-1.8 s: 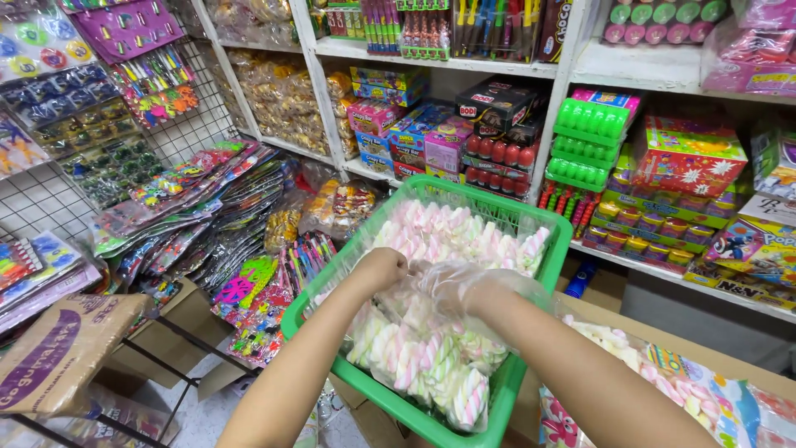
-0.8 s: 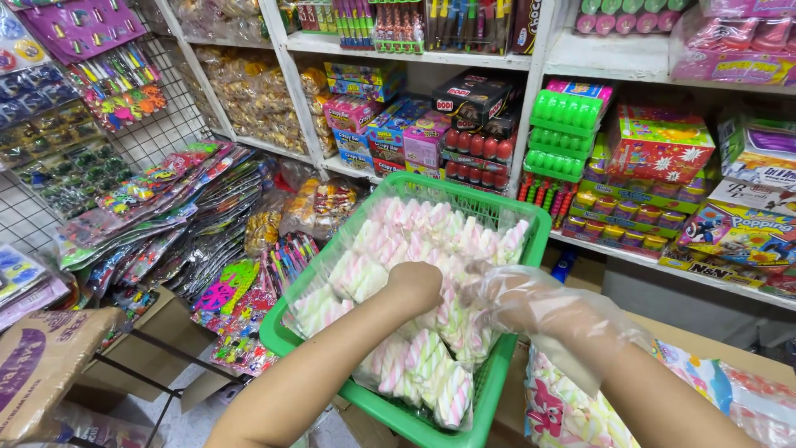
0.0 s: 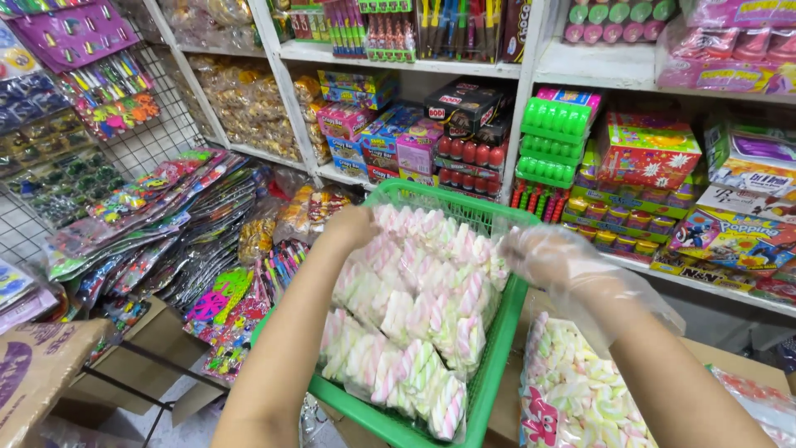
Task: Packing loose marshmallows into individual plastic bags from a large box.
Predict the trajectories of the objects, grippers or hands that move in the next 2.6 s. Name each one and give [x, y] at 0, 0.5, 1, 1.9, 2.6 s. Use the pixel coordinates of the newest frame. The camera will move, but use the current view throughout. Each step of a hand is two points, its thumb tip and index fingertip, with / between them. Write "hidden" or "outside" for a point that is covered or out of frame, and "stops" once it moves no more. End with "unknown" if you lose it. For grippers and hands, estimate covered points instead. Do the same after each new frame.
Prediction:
left hand: [380, 231]/[372, 225] [408, 255]/[400, 247] [424, 229]/[408, 217] [445, 254]/[429, 252] [414, 218]/[412, 223]
right hand: [505, 259]/[506, 247] [483, 265]/[484, 255] [486, 285]/[487, 276] [449, 283]/[447, 271] [505, 231]/[507, 224]

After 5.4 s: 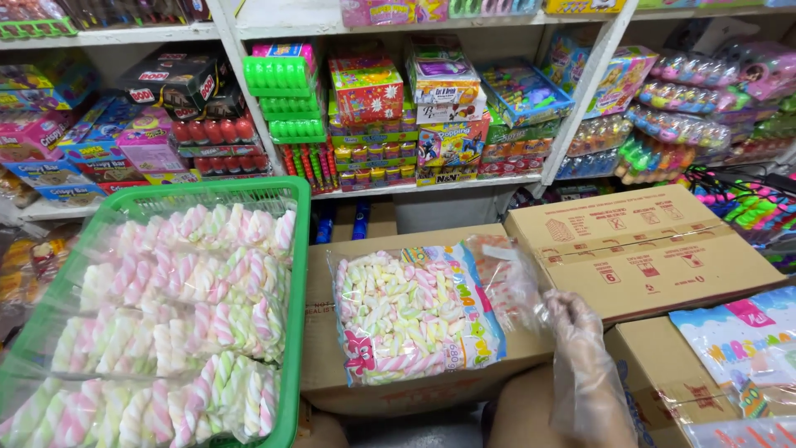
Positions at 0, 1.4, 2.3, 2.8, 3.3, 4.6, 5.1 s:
small clear plastic bag: [527, 289] [426, 416] [383, 414] [387, 345] [401, 334] [406, 339] [396, 343]
handful of pastel marshmallows: hidden hidden hidden hidden [445, 269] [435, 297] [404, 319]
left hand: outside/[425, 437] [413, 425]/[412, 428] [382, 408]/[378, 408] [369, 362]/[376, 360] [385, 355]/[384, 352] [386, 359]/[385, 357] [372, 343]/[396, 349]
right hand: [551, 306]/[550, 298] [443, 376]/[437, 375] [401, 299]/[388, 279] [410, 297]/[406, 275] [442, 287]/[444, 275] [434, 312]/[428, 298] [400, 332]/[397, 300]

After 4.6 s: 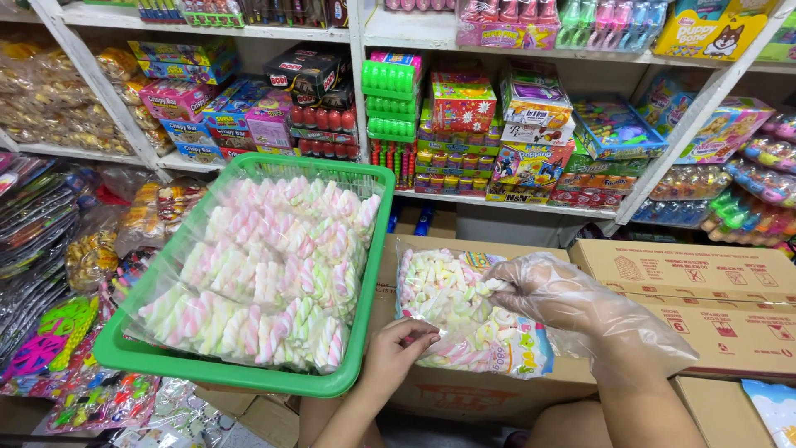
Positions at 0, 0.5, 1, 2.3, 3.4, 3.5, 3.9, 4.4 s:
small clear plastic bag: [458, 324] [447, 326] [456, 366] [456, 365] [425, 373] [428, 374] [426, 370] [440, 353]
handful of pastel marshmallows: [495, 287] [463, 301] [455, 304] [457, 323] [425, 343] [430, 343] [430, 342] [443, 330]
left hand: [436, 337]/[435, 335] [427, 320]/[445, 332] [469, 352]/[463, 333] [470, 342]/[441, 341] [424, 359]/[421, 332] [429, 362]/[425, 337] [430, 358]/[427, 333] [442, 345]/[428, 319]
right hand: [492, 299]/[487, 288] [459, 309]/[458, 284] [465, 307]/[446, 291] [469, 315]/[462, 320] [469, 279]/[476, 271] [478, 285]/[483, 271] [460, 279]/[477, 279] [456, 308]/[441, 287]

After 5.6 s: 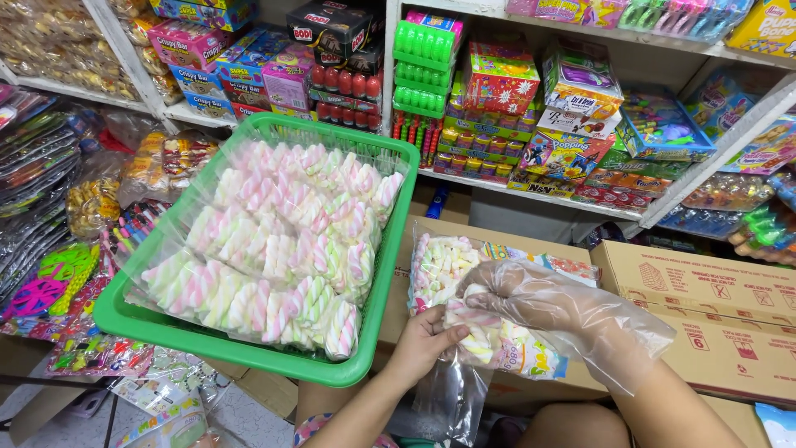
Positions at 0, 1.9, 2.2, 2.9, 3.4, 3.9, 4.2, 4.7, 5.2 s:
handful of pastel marshmallows: [470, 302] [455, 318] [461, 326] hidden hidden hidden hidden hidden hidden
left hand: [467, 330]/[463, 324] [469, 330]/[468, 320] [476, 340]/[475, 327] [464, 318]/[465, 321] [450, 298]/[462, 303] [474, 307]/[475, 302] [468, 312]/[478, 303] [458, 302]/[477, 298] [458, 350]/[450, 334]
right hand: [479, 296]/[473, 303] [488, 286]/[483, 290] [484, 315]/[466, 315] [480, 319]/[467, 319] [487, 345]/[492, 295] [469, 363]/[468, 321] [472, 359]/[469, 327] [458, 356]/[458, 336] [469, 361]/[472, 328]

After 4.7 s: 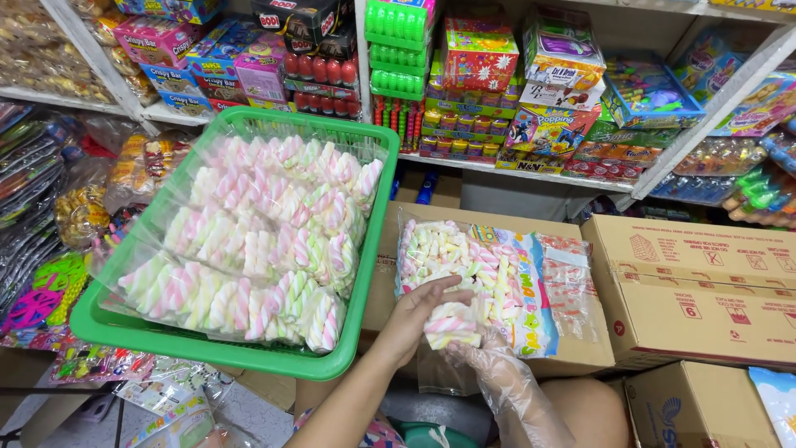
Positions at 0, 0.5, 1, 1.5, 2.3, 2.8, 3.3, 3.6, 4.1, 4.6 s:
small clear plastic bag: [450, 336] [431, 338] [411, 341] [418, 335] [444, 324] [451, 331] [457, 324] [466, 332] [464, 327] [460, 324]
handful of pastel marshmallows: hidden hidden hidden hidden [472, 260] [461, 278] [461, 277] [468, 288] [471, 270] [458, 289]
left hand: [439, 288]/[460, 282] [444, 336]/[437, 320] [423, 338]/[418, 316] [432, 328]/[425, 312] [458, 320]/[452, 308] [463, 316]/[454, 304] [453, 295]/[456, 296] [471, 317]/[453, 293] [469, 320]/[455, 294] [471, 318]/[464, 303]
right hand: [446, 341]/[447, 322] [454, 346]/[457, 313] [468, 279]/[471, 272] [488, 279]/[468, 258] [466, 279]/[464, 265] [467, 298]/[467, 278] [464, 298]/[454, 277] [463, 304]/[478, 295] [484, 281]/[461, 255] [467, 287]/[458, 278]

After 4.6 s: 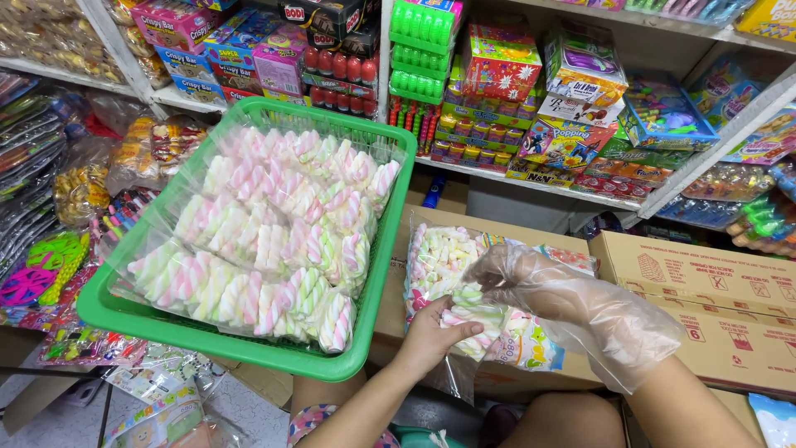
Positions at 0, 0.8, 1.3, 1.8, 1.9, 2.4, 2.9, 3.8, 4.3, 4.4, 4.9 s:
small clear plastic bag: [470, 331] [433, 350] [433, 349] [448, 346] [452, 343] [457, 338] [455, 333] [456, 342] [423, 344] [424, 346] [418, 342]
handful of pastel marshmallows: [473, 296] [439, 320] [439, 321] [453, 324] [457, 322] hidden hidden hidden hidden hidden hidden
handful of pastel marshmallows: hidden hidden [488, 298] [501, 276] [513, 271] [464, 296] [457, 305] [462, 314] [428, 314] stops
left hand: [482, 326]/[474, 311] [439, 332]/[436, 309] [438, 334]/[435, 313] [456, 340]/[451, 312] [461, 340]/[455, 314] [470, 335]/[463, 310] [469, 335]/[461, 307] [458, 329]/[453, 309] [422, 332]/[421, 306] [425, 333]/[422, 308] [420, 333]/[416, 305]
right hand: [482, 296]/[473, 285] [530, 306]/[510, 303] [490, 315]/[488, 303] [493, 288]/[500, 270] [506, 285]/[511, 263] [475, 315]/[468, 288] [473, 308]/[474, 296] [508, 284]/[487, 287] [506, 315]/[507, 311] [503, 314]/[503, 311] [461, 276]/[459, 264]

